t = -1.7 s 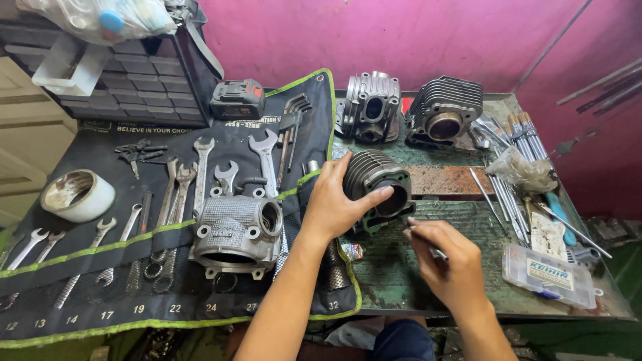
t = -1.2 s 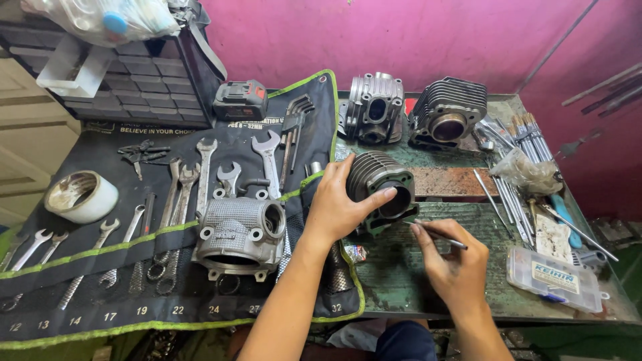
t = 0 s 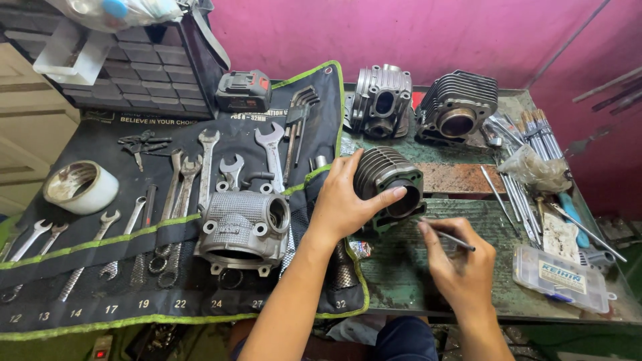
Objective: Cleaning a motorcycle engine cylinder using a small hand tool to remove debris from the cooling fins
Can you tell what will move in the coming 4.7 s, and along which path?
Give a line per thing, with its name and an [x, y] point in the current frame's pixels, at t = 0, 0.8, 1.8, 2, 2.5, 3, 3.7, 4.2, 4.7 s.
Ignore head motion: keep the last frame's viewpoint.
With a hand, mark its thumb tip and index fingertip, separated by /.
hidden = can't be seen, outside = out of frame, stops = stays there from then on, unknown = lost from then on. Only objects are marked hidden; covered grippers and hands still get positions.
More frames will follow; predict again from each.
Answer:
finned engine cylinder: [387, 187] [388, 186] [389, 187] [390, 187] [390, 189] [389, 189] [389, 189] [398, 195] [406, 200]
thin metal scraper tool: [445, 236] [434, 240] [435, 251] [451, 244] [442, 244] [434, 246] [462, 249] [484, 241] [499, 246]
left hand: [400, 193]/[362, 150] [401, 193]/[363, 151] [400, 192]/[362, 149] [401, 193]/[362, 151] [402, 198]/[366, 152] [401, 197]/[364, 152] [401, 197]/[365, 152] [413, 214]/[378, 146] [393, 234]/[419, 155]
right hand: [422, 227]/[426, 227] [411, 232]/[414, 228] [412, 248]/[415, 240] [432, 245]/[437, 234] [426, 233]/[429, 232] [410, 236]/[414, 237] [453, 245]/[455, 248] [480, 234]/[485, 240] [498, 239]/[503, 246]

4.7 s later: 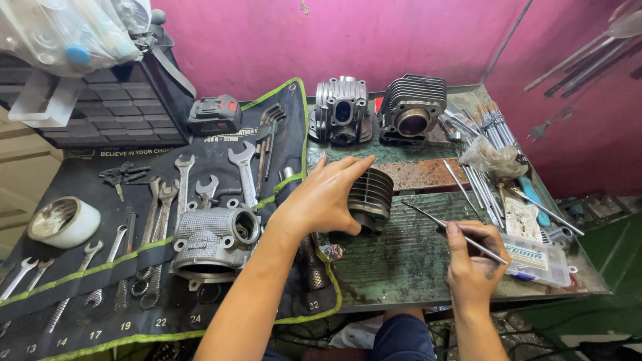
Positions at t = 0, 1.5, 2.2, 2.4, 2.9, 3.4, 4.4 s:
finned engine cylinder: [363, 199] [355, 196] [356, 202] [354, 205] [345, 205] [341, 200] [341, 201]
thin metal scraper tool: [454, 232] [463, 233] [458, 235] [448, 236] [412, 236] [397, 230] [396, 235]
left hand: [355, 232]/[370, 156] [406, 201]/[355, 170] [385, 218]/[337, 173] [377, 222]/[339, 165] [353, 216]/[325, 161] [348, 202]/[323, 160] [348, 200]/[324, 160]
right hand: [453, 225]/[458, 232] [462, 223]/[466, 232] [455, 227]/[459, 233] [443, 229]/[448, 235] [395, 233]/[401, 230] [380, 223]/[381, 228] [384, 237]/[388, 231]

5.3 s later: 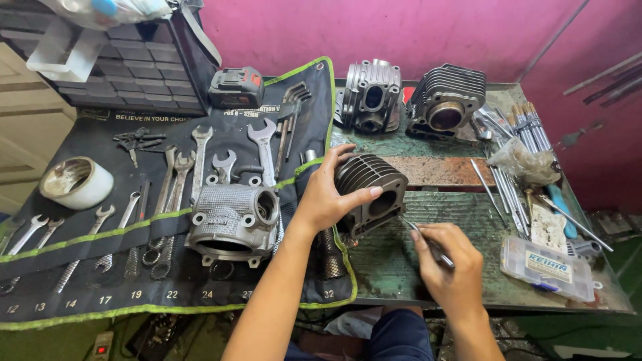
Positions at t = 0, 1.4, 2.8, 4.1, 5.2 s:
finned engine cylinder: [369, 192] [370, 192] [387, 203] [375, 190] [371, 192]
thin metal scraper tool: [426, 242] [409, 251] [475, 180] [483, 190] [444, 249]
left hand: [377, 192]/[355, 147] [377, 192]/[356, 147] [394, 222]/[395, 153] [398, 198]/[368, 143] [394, 196]/[367, 145]
right hand: [413, 236]/[415, 235] [388, 247]/[394, 247] [468, 169]/[472, 178] [481, 176]/[485, 186] [429, 245]/[429, 247]

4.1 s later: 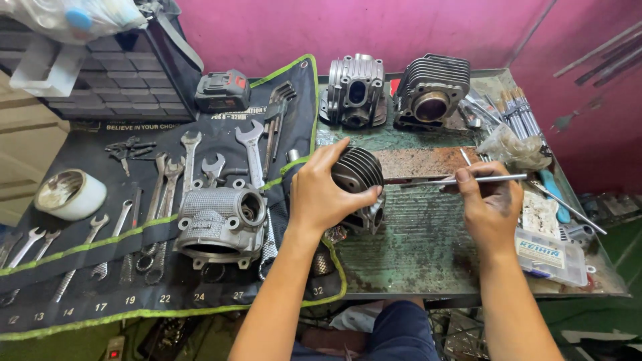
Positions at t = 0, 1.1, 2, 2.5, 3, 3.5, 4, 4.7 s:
thin metal scraper tool: [465, 180] [427, 242] [435, 230] [436, 236] [437, 240] [440, 235] [437, 234] [457, 236]
right hand: [463, 166]/[468, 176] [412, 239]/[412, 240] [428, 232]/[430, 226] [427, 237]/[430, 234] [428, 239]/[429, 240] [430, 232]/[431, 234] [428, 232]/[430, 234] [457, 229]/[460, 237]

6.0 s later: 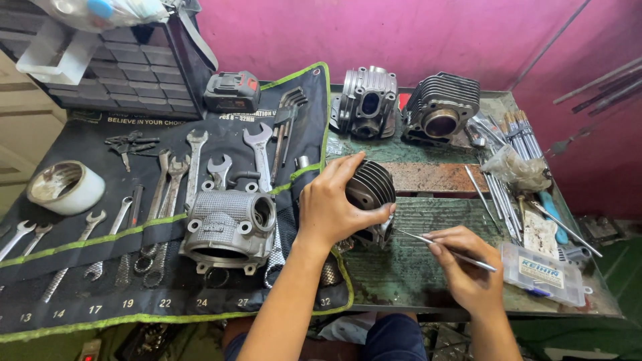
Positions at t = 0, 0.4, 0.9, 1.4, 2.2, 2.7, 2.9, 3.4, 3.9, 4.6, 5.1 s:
thin metal scraper tool: [445, 249] [437, 258] [429, 254] [465, 240] [455, 227] [457, 226] [454, 221] [453, 207] [454, 225] [456, 216] [455, 216]
left hand: [391, 206]/[364, 153] [391, 207]/[364, 153] [391, 208]/[364, 154] [393, 206]/[363, 155] [389, 208]/[363, 153] [389, 206]/[363, 152] [388, 206]/[363, 152] [388, 205]/[361, 151] [403, 194]/[361, 146] [405, 185]/[361, 143] [406, 189]/[360, 144]
right hand: [433, 247]/[432, 246] [427, 253]/[429, 257] [415, 250]/[418, 253] [464, 233]/[468, 240] [449, 220]/[452, 225] [452, 219]/[455, 224] [447, 214]/[451, 219] [443, 200]/[447, 208] [434, 218]/[438, 225] [445, 210]/[449, 219] [451, 208]/[455, 218]

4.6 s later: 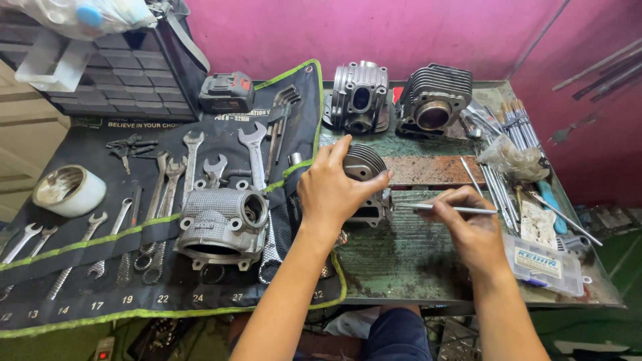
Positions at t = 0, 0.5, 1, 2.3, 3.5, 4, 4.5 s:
finned engine cylinder: [361, 185] [361, 184] [359, 185] [359, 186] [375, 186] stops
left hand: [392, 178]/[349, 137] [393, 182]/[348, 139] [389, 181]/[345, 139] [395, 188]/[352, 141] [387, 190]/[369, 135] [387, 186]/[362, 132] [382, 170]/[365, 140]
right hand: [434, 202]/[439, 211] [441, 200]/[446, 210] [445, 198]/[449, 209] [437, 195]/[439, 202] [439, 192]/[442, 198] [443, 191]/[443, 198] [451, 187]/[455, 194]

